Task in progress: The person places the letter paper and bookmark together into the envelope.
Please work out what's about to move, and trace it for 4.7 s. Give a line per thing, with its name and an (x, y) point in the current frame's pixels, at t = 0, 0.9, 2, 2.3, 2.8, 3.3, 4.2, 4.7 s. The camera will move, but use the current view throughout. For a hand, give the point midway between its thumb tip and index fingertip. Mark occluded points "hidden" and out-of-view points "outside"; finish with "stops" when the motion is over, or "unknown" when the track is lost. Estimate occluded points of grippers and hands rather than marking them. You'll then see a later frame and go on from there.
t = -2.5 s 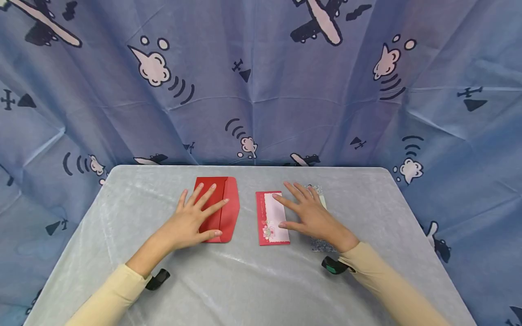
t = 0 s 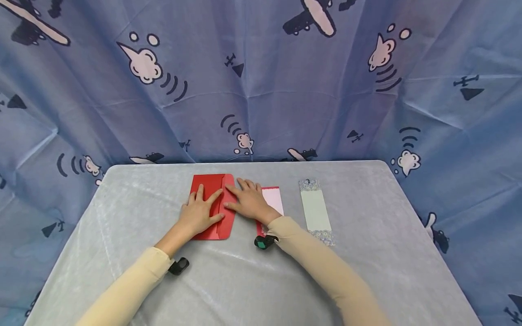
right hand: (234, 194) (231, 194) (232, 196) (232, 195) (232, 195) (232, 195) (239, 187) (254, 189)

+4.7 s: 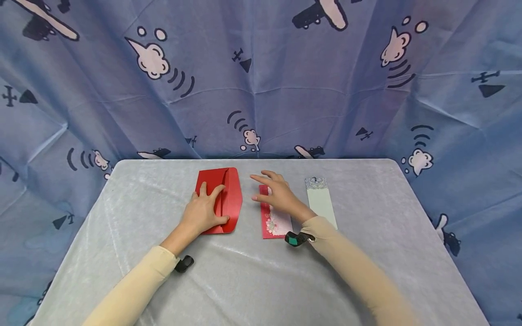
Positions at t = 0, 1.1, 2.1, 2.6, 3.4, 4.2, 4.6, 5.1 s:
right hand: (260, 187) (287, 196) (288, 200) (287, 199) (289, 199) (290, 197) (291, 196) (286, 193)

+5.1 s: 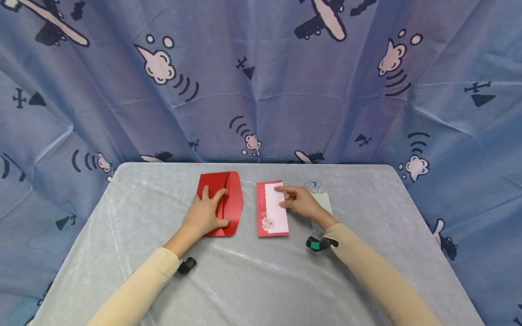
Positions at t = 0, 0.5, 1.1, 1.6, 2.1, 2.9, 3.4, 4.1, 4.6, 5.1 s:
pink floral letter paper: (272, 208) (264, 207) (253, 202) (247, 202) (245, 201) (243, 197) (244, 197) (241, 197) (238, 199) (236, 199)
right hand: (286, 196) (279, 194) (266, 189) (261, 189) (260, 188) (258, 185) (259, 186) (257, 187) (253, 188) (252, 189)

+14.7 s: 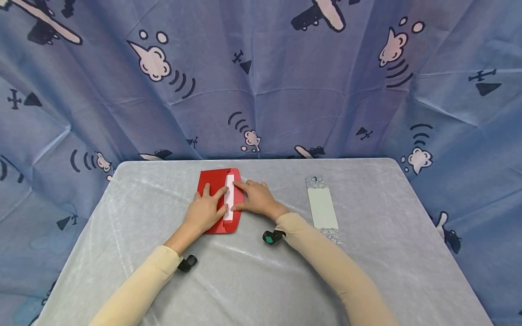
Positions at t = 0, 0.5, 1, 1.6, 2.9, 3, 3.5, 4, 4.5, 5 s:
right hand: (241, 195) (242, 193) (240, 193) (239, 194) (237, 193) (237, 193) (236, 193) (243, 191) (264, 191) (305, 185)

